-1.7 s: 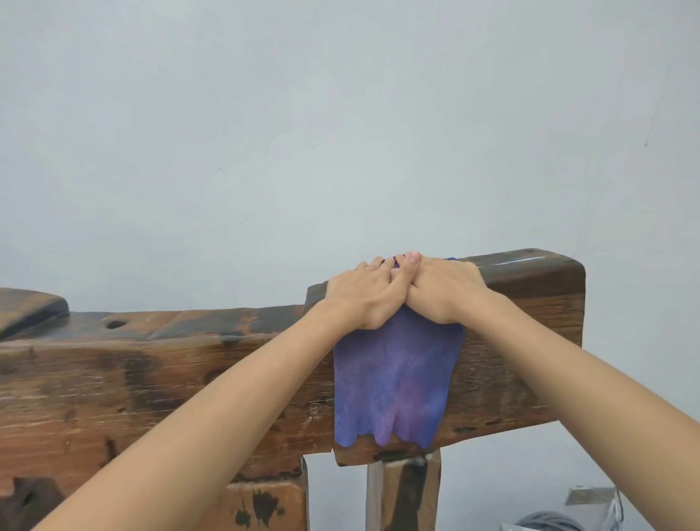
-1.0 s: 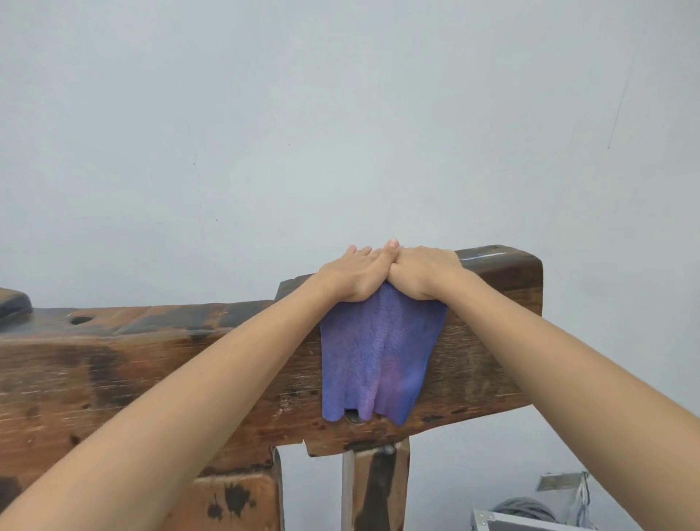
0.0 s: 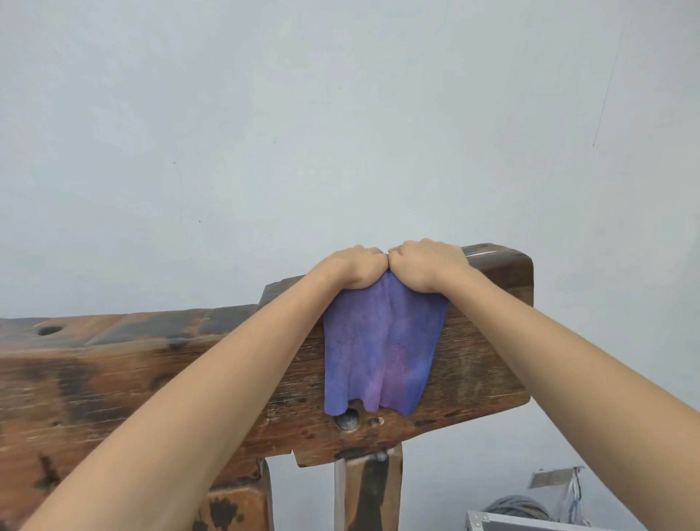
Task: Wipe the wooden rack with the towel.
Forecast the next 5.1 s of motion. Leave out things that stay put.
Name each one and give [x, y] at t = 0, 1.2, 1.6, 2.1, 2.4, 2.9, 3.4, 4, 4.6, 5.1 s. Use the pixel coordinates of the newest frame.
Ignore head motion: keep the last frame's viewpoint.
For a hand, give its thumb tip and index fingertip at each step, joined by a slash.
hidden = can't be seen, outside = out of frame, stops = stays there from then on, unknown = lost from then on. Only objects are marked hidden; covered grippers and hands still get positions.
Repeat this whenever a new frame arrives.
purple towel: [383, 337] [390, 345] [417, 345] [440, 331] [437, 338] [454, 312] [452, 320] [430, 332] [470, 314] [464, 324]
left hand: [376, 255]/[377, 261] [417, 253]/[426, 250] [417, 249]/[417, 255] [423, 239]/[414, 248] [427, 256]/[421, 267] [425, 249]/[416, 256] [444, 248]/[438, 252] [425, 253]/[412, 254] [465, 245]/[450, 266] [443, 249]/[430, 252]
right hand: [396, 253]/[395, 262] [428, 250]/[432, 260] [434, 245]/[432, 255] [453, 226]/[448, 225] [441, 249]/[438, 267] [443, 242]/[433, 254] [481, 249]/[468, 252] [441, 252]/[427, 253] [494, 234]/[492, 259] [454, 243]/[435, 242]

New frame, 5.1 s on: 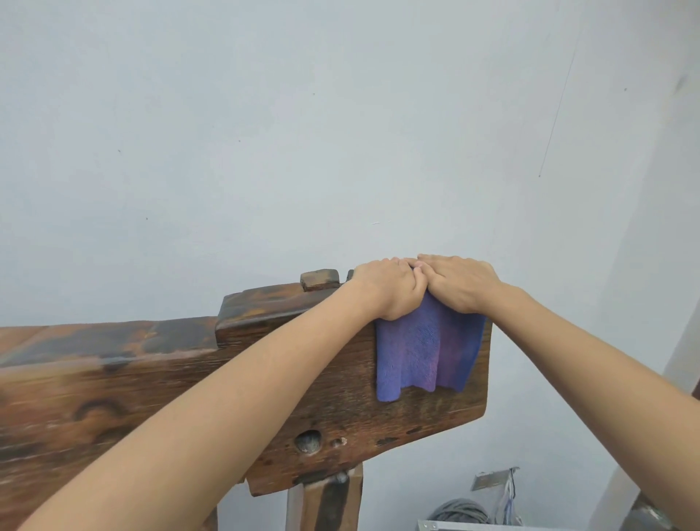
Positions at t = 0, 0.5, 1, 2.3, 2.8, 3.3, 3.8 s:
purple towel: [429, 342] [376, 347] [337, 356] [157, 405] [106, 411] [40, 422] outside
left hand: [412, 267]/[398, 268] [355, 275]/[346, 271] [317, 281]/[312, 269] [82, 322]/[92, 312] [26, 320]/[44, 316] outside outside
right hand: [423, 262]/[403, 259] [361, 267]/[352, 260] [328, 272]/[329, 253] [124, 313]/[146, 292] [70, 314]/[103, 293] [3, 312]/[44, 293] outside

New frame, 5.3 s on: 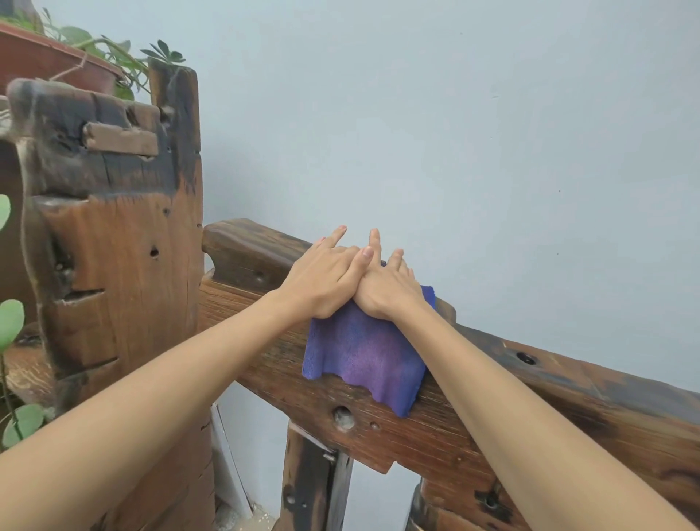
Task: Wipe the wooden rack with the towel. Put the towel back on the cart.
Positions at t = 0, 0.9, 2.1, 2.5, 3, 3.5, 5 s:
purple towel: [366, 346] [323, 320] [258, 274] [234, 281] [134, 342] [163, 421] hidden
left hand: [363, 250]/[364, 269] [307, 226]/[312, 243] [211, 188]/[241, 208] [207, 227]/[206, 234] [129, 220]/[158, 242] [196, 340]/[184, 318] unknown
right hand: [352, 272]/[369, 238] [310, 248]/[320, 237] [210, 200]/[222, 201] [154, 229]/[162, 211] [133, 293]/[127, 229] [208, 325]/[211, 324] unknown

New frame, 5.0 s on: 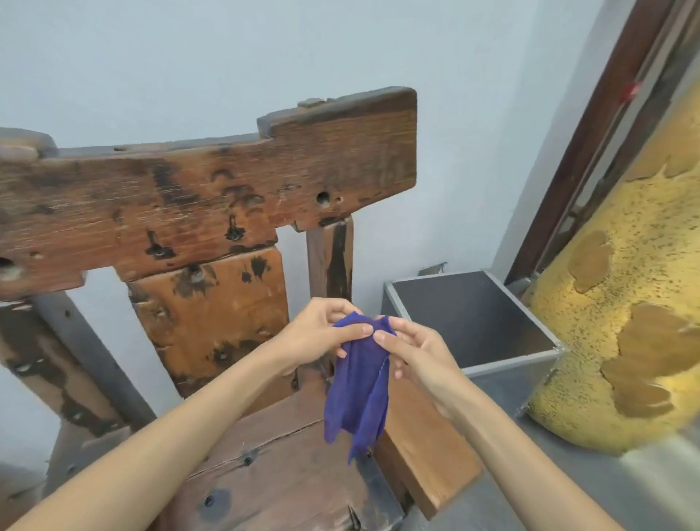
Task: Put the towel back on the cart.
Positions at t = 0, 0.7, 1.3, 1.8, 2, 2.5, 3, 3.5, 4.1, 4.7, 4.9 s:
purple towel: [359, 381] [613, 444] outside outside outside outside outside outside outside outside outside
left hand: [371, 326]/[369, 327] [606, 391]/[628, 394] outside outside outside outside outside outside outside outside outside
right hand: [375, 334]/[370, 322] [630, 403]/[622, 400] outside outside outside outside outside outside outside outside outside

